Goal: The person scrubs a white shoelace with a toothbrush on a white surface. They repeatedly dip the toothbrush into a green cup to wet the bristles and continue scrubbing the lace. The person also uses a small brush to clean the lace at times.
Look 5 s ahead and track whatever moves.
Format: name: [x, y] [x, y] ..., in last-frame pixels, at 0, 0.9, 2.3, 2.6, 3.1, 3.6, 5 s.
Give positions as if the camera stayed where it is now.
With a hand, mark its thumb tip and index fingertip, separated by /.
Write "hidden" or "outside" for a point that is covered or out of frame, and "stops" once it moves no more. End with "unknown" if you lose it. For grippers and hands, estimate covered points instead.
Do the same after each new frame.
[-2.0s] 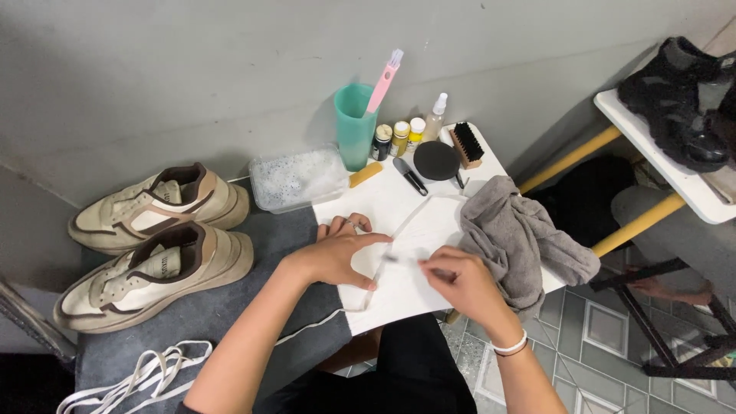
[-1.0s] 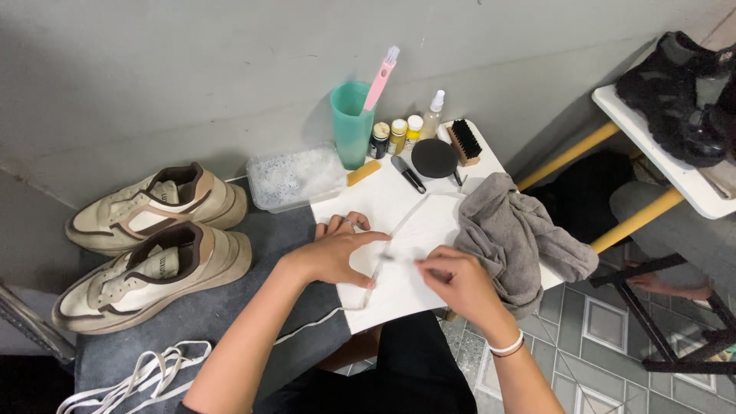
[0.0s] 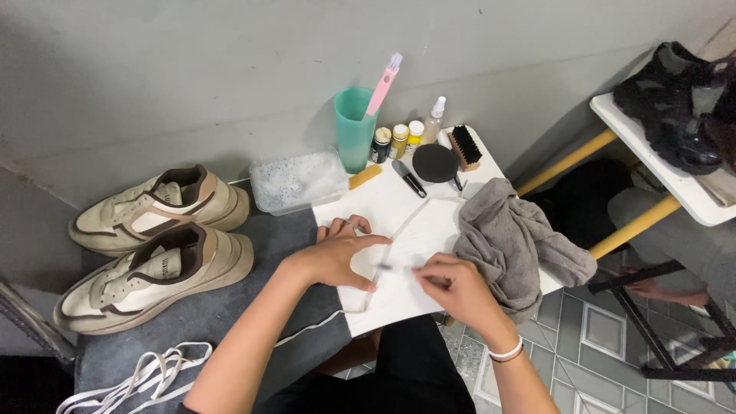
white toothbrush with dark bristles: [413, 271] [416, 270] [413, 278] [417, 268] [414, 272] [407, 285] [415, 268]

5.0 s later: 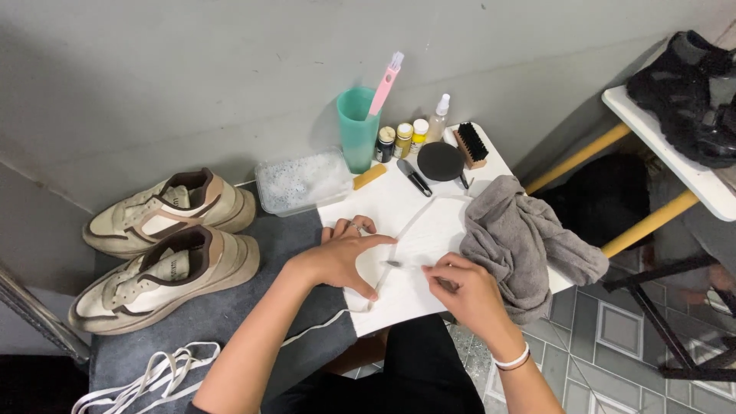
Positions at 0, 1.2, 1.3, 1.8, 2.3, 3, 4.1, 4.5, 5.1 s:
white toothbrush with dark bristles: [421, 268] [425, 258] [417, 272] [426, 257] [416, 272] [410, 278] [417, 274] [418, 270] [417, 221]
right hand: [432, 282]/[424, 281] [435, 269]/[428, 270] [429, 282]/[419, 283] [435, 269]/[428, 270] [426, 283]/[418, 282] [422, 289]/[414, 289] [429, 284]/[421, 283] [429, 282]/[420, 283] [425, 229]/[419, 221]

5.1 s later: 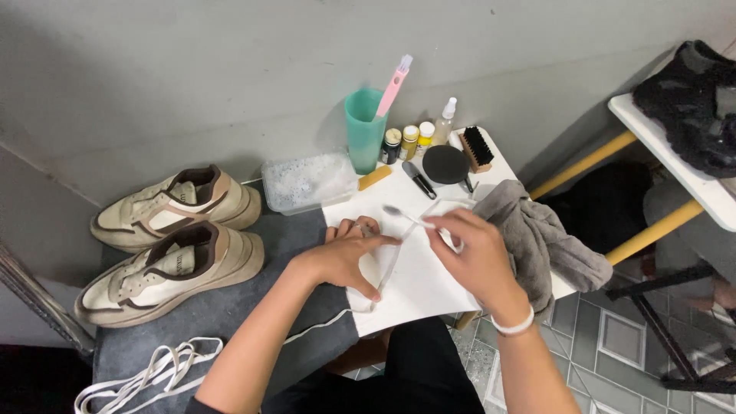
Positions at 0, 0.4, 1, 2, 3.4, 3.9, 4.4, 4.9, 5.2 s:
white toothbrush with dark bristles: [422, 223] [340, 175] [381, 190] [420, 273] [420, 275] [413, 281] [428, 261] [420, 272] [427, 261]
right hand: [430, 232]/[424, 223] [344, 178]/[351, 187] [388, 198]/[379, 193] [430, 287]/[422, 286] [430, 290]/[419, 289] [429, 291]/[419, 288] [436, 273]/[428, 270] [431, 283]/[422, 280] [436, 273]/[427, 271]

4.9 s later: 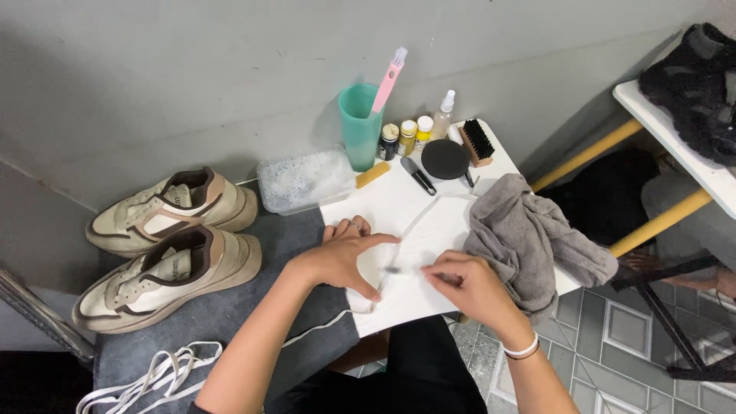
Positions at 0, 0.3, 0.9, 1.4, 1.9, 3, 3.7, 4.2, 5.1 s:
white toothbrush with dark bristles: [420, 270] [427, 259] [424, 264] [428, 256] [418, 269] [424, 256] [423, 263] [417, 270] [426, 259]
right hand: [432, 281]/[422, 279] [436, 272]/[428, 269] [435, 276]/[425, 274] [439, 269]/[432, 269] [430, 278]/[423, 276] [431, 267]/[424, 258] [433, 273]/[424, 273] [425, 277]/[418, 274] [434, 273]/[427, 271]

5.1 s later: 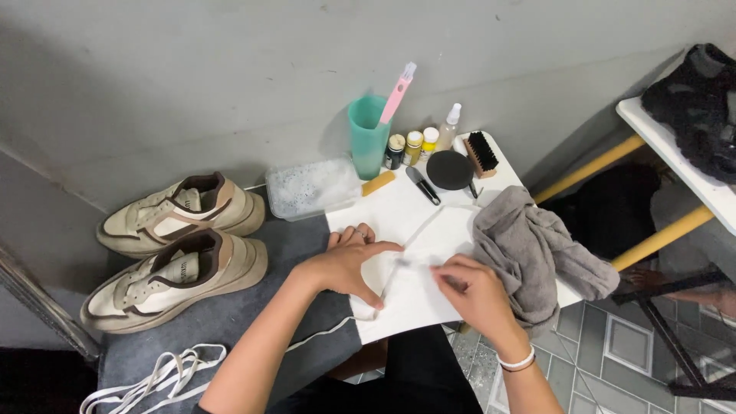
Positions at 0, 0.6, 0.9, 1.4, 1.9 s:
white toothbrush with dark bristles: [430, 268] [422, 282] [429, 271] [425, 283] [421, 289]
right hand: [437, 282]/[431, 279] [433, 294]/[421, 292] [440, 287]/[432, 286] [436, 298]/[428, 298] [427, 298]/[418, 292]

